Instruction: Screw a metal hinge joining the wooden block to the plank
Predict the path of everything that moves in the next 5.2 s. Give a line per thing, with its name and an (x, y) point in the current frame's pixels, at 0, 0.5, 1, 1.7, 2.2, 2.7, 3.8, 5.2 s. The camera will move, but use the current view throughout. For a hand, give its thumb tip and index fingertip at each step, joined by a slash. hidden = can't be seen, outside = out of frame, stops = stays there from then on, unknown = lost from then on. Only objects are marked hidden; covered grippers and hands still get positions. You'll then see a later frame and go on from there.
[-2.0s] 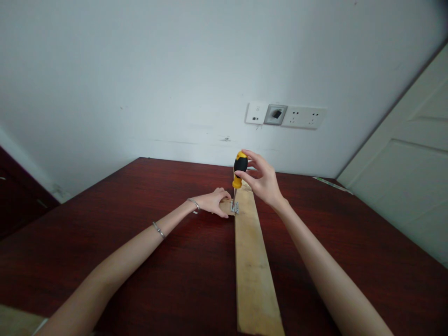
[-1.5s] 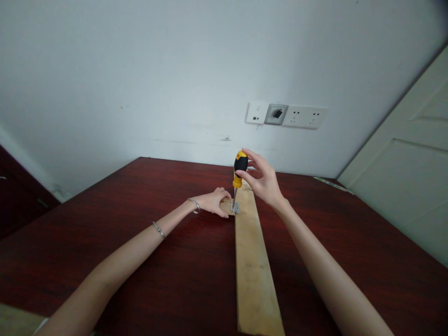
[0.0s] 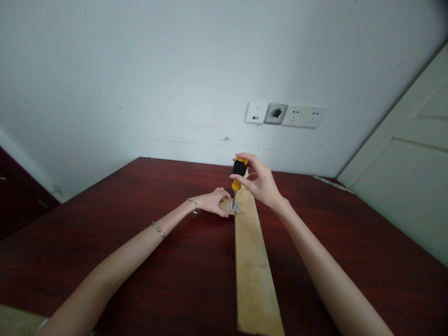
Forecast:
right hand: (234, 177)/(235, 157) (241, 177)/(233, 157) (241, 178)/(232, 158) (244, 176)/(237, 160) (236, 178)/(239, 161) (241, 179)/(235, 159) (236, 180)/(232, 160) (233, 183)/(232, 164)

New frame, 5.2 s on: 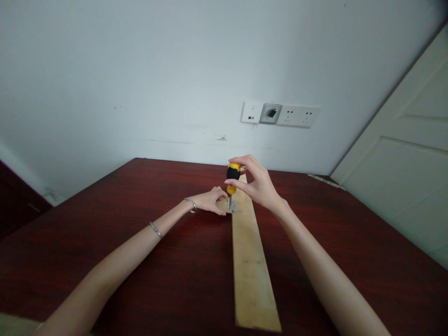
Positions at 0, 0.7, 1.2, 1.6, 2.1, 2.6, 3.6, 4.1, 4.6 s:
yellow and black screwdriver: (232, 181) (231, 181) (231, 181) (232, 182) (239, 174) (261, 182) (255, 190) (259, 188) (260, 186)
right hand: (230, 181)/(228, 163) (233, 179)/(228, 163) (231, 181)/(227, 163) (227, 184)/(228, 163) (235, 171)/(245, 147) (261, 165)/(262, 170) (254, 172)/(253, 174) (257, 170)/(256, 172) (258, 168)/(257, 169)

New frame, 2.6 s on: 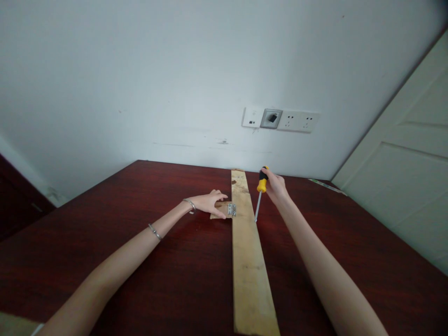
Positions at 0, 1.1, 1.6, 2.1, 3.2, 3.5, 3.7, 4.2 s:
yellow and black screwdriver: (262, 187) (256, 194) (260, 192) (261, 191) (261, 176) (263, 165) (257, 166) (249, 168)
long wooden plank with hinged block: (246, 246) (246, 245) (246, 245) (245, 242) (245, 238) (245, 237) (246, 237) hidden
left hand: (224, 220)/(229, 199) (237, 188)/(239, 187) (235, 186)/(239, 188) (235, 186)/(236, 185) (235, 183)/(233, 180) stops
right hand: (262, 169)/(263, 174) (254, 176)/(254, 178) (257, 174)/(256, 176) (259, 172)/(258, 173) (266, 156)/(265, 158) (265, 155)/(267, 149) (256, 160)/(260, 148) (248, 163)/(251, 151)

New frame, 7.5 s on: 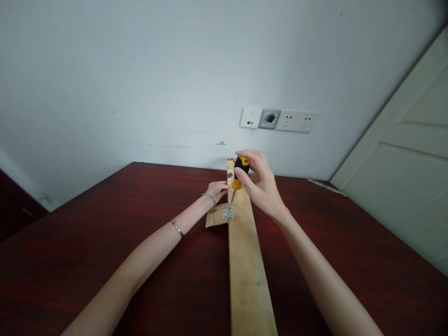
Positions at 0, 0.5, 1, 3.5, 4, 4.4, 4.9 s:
right hand: (240, 170)/(236, 157) (244, 169)/(236, 153) (243, 169)/(235, 157) (241, 178)/(234, 158) (242, 180)/(239, 155) (235, 180)/(236, 154) (237, 178)/(234, 159)

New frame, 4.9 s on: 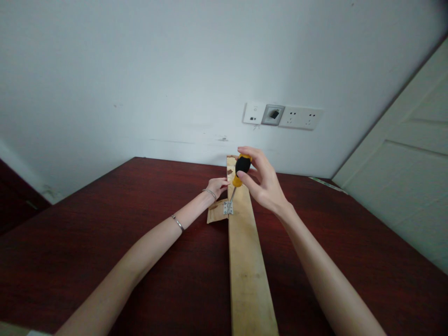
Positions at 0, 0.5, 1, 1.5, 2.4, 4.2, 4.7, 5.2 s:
yellow and black screwdriver: (240, 173) (238, 172) (240, 172) (244, 170) (249, 177) (243, 179) stops
right hand: (240, 173)/(236, 154) (237, 177)/(237, 152) (234, 175)/(238, 152) (239, 172)/(245, 147) (246, 182)/(256, 151) (242, 185)/(246, 155) stops

